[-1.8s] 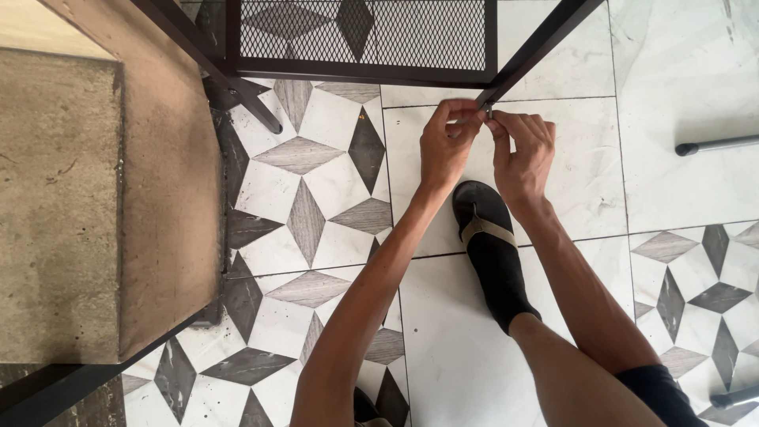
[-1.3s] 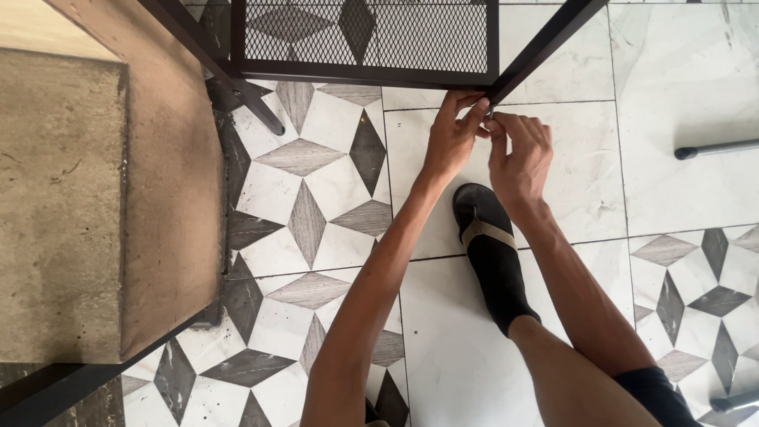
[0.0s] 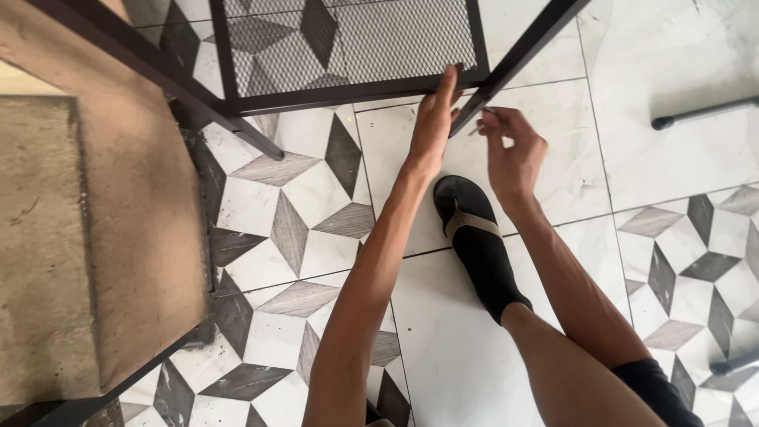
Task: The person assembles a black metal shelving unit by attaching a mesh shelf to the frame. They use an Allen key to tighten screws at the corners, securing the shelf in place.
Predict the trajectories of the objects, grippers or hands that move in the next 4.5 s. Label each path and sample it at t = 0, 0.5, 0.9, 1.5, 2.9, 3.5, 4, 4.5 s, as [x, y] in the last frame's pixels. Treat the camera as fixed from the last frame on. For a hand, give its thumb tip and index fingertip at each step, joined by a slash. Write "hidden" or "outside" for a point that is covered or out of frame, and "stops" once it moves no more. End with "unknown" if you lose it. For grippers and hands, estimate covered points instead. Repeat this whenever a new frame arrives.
left hand: [446, 75]/[457, 78] [467, 82]/[482, 106] [468, 82]/[483, 115] [473, 79]/[485, 107] [472, 117]/[472, 139] [465, 120]/[462, 143] [463, 116]/[461, 144] [450, 108]/[454, 145]
right hand: [490, 116]/[488, 112] [485, 107]/[487, 117] [484, 103]/[480, 118] [497, 103]/[474, 122] [480, 104]/[474, 128] [476, 107]/[467, 128] [473, 105]/[461, 130] [465, 105]/[454, 142]

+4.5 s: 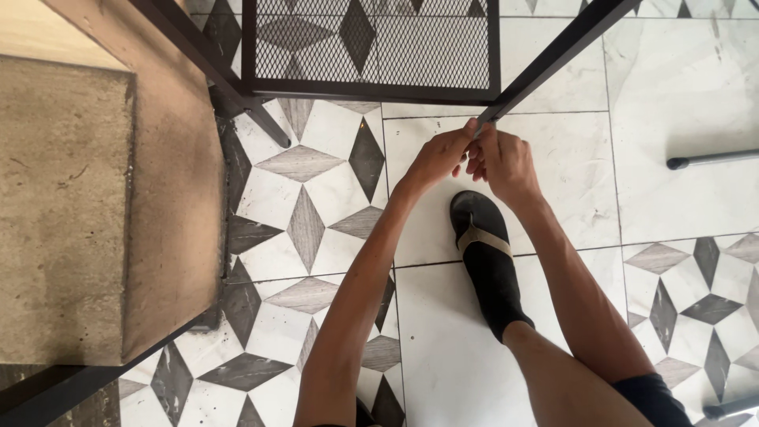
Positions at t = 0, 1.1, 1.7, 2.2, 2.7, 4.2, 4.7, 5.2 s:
left hand: [472, 123]/[472, 159] [477, 90]/[474, 145] [494, 129]/[491, 139] [472, 107]/[468, 109] [500, 97]/[508, 125] [511, 155]/[496, 146] [496, 136]/[487, 118] [467, 112]/[455, 110]
right hand: [488, 121]/[473, 156] [494, 124]/[492, 151] [526, 131]/[508, 147] [502, 144]/[489, 163] [501, 139]/[506, 158] [519, 151]/[512, 155] [510, 157]/[515, 151] [518, 144]/[501, 128]

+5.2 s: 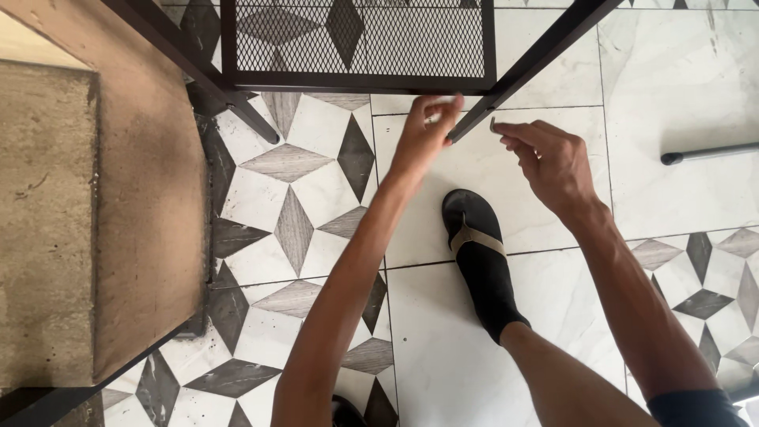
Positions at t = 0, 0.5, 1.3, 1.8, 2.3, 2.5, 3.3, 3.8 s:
small silver Allen key: [495, 125] [492, 120] [492, 122] [494, 121] [492, 118] [489, 118] [492, 117] [498, 108]
left hand: [461, 107]/[449, 104] [460, 87]/[480, 101] [462, 86]/[479, 100] [461, 86]/[476, 98] [487, 109]/[477, 92] stops
right hand: [515, 141]/[498, 124] [509, 127]/[499, 119] [510, 126]/[499, 123] [521, 118]/[503, 119] [512, 121]/[501, 119] [509, 123]/[498, 120] [514, 121]/[500, 119] [515, 107]/[514, 109]

